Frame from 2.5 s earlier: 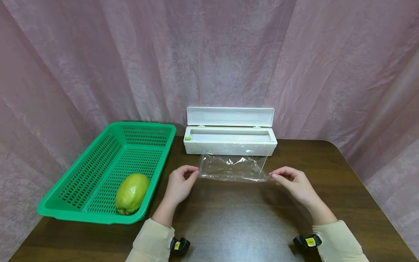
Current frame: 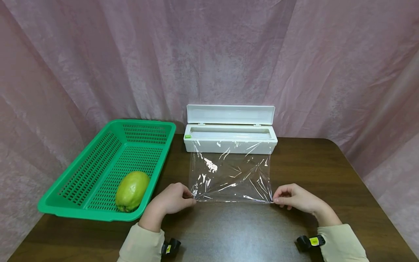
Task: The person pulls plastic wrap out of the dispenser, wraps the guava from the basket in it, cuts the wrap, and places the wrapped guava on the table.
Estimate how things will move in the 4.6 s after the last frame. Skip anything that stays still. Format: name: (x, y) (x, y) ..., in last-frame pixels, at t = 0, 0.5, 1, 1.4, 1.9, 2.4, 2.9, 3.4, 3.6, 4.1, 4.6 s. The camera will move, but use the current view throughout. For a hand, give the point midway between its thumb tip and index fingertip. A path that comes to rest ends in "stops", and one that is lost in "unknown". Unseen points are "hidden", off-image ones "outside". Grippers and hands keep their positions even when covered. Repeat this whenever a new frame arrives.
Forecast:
left hand: (193, 202) (197, 183) (190, 176) (183, 174) (172, 172) (159, 168) (144, 169) (138, 174) (136, 176) (132, 179) (131, 179)

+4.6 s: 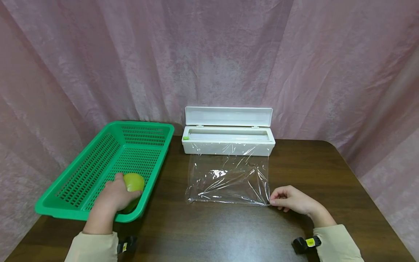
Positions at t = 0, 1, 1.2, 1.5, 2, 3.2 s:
green guava: (132, 187) (129, 179) (128, 177) (127, 174) (127, 170) (143, 164)
left hand: (129, 181) (127, 175) (125, 174) (125, 171) (125, 166) (141, 160)

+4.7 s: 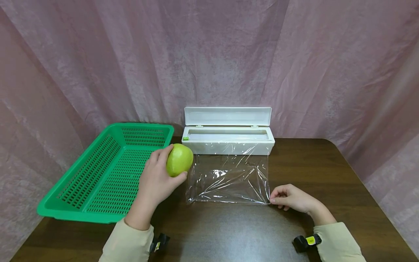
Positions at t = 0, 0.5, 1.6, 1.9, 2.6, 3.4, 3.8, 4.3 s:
green guava: (179, 161) (191, 163) (208, 165) (212, 166) (222, 167) (229, 170) stops
clear plastic wrap sheet: (228, 175) hidden (230, 176) (231, 176) (239, 177) (244, 177) stops
left hand: (177, 159) (190, 162) (206, 164) (210, 165) (220, 168) (229, 171) stops

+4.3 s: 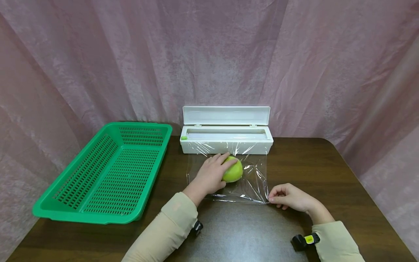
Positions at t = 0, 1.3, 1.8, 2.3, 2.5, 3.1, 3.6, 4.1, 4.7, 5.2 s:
clear plastic wrap sheet: (246, 177) (246, 177) (246, 177) (246, 177) (246, 177) (245, 176) (245, 172) (244, 168) (227, 161) (226, 160)
left hand: (229, 171) (221, 168) (216, 171) (206, 175) (202, 183) (196, 194) (197, 185) (198, 179) stops
right hand: (267, 200) (267, 200) (267, 200) (267, 200) (267, 200) (269, 198) (271, 187) (271, 168) (225, 175) (225, 170)

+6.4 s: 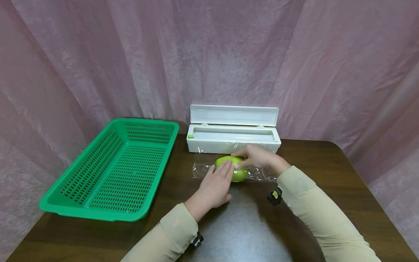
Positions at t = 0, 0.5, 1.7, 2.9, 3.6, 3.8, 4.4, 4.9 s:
green guava: (232, 169) (233, 166) (236, 161) (239, 165) (240, 172) (242, 175) (241, 182) (241, 191)
left hand: (232, 180) (230, 173) (230, 161) (232, 165) (232, 172) (232, 175) (232, 183) (233, 193)
right hand: (231, 161) (233, 159) (235, 162) (235, 164) (237, 173) (237, 175) (237, 183) (237, 192)

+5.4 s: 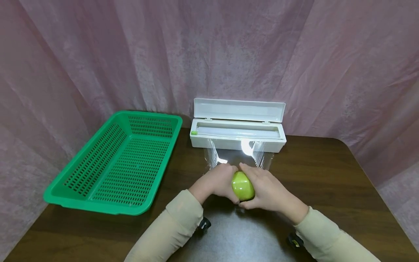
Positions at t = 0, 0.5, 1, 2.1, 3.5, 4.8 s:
green guava: (242, 186) (240, 178) (242, 171) (243, 163) (241, 160) (243, 177)
clear plastic wrap sheet: (238, 156) (239, 154) (240, 149) (240, 146) (240, 146) (240, 153)
left hand: (236, 190) (239, 178) (237, 169) (238, 163) (234, 159) (233, 178)
right hand: (238, 184) (238, 178) (238, 172) (240, 163) (239, 159) (239, 177)

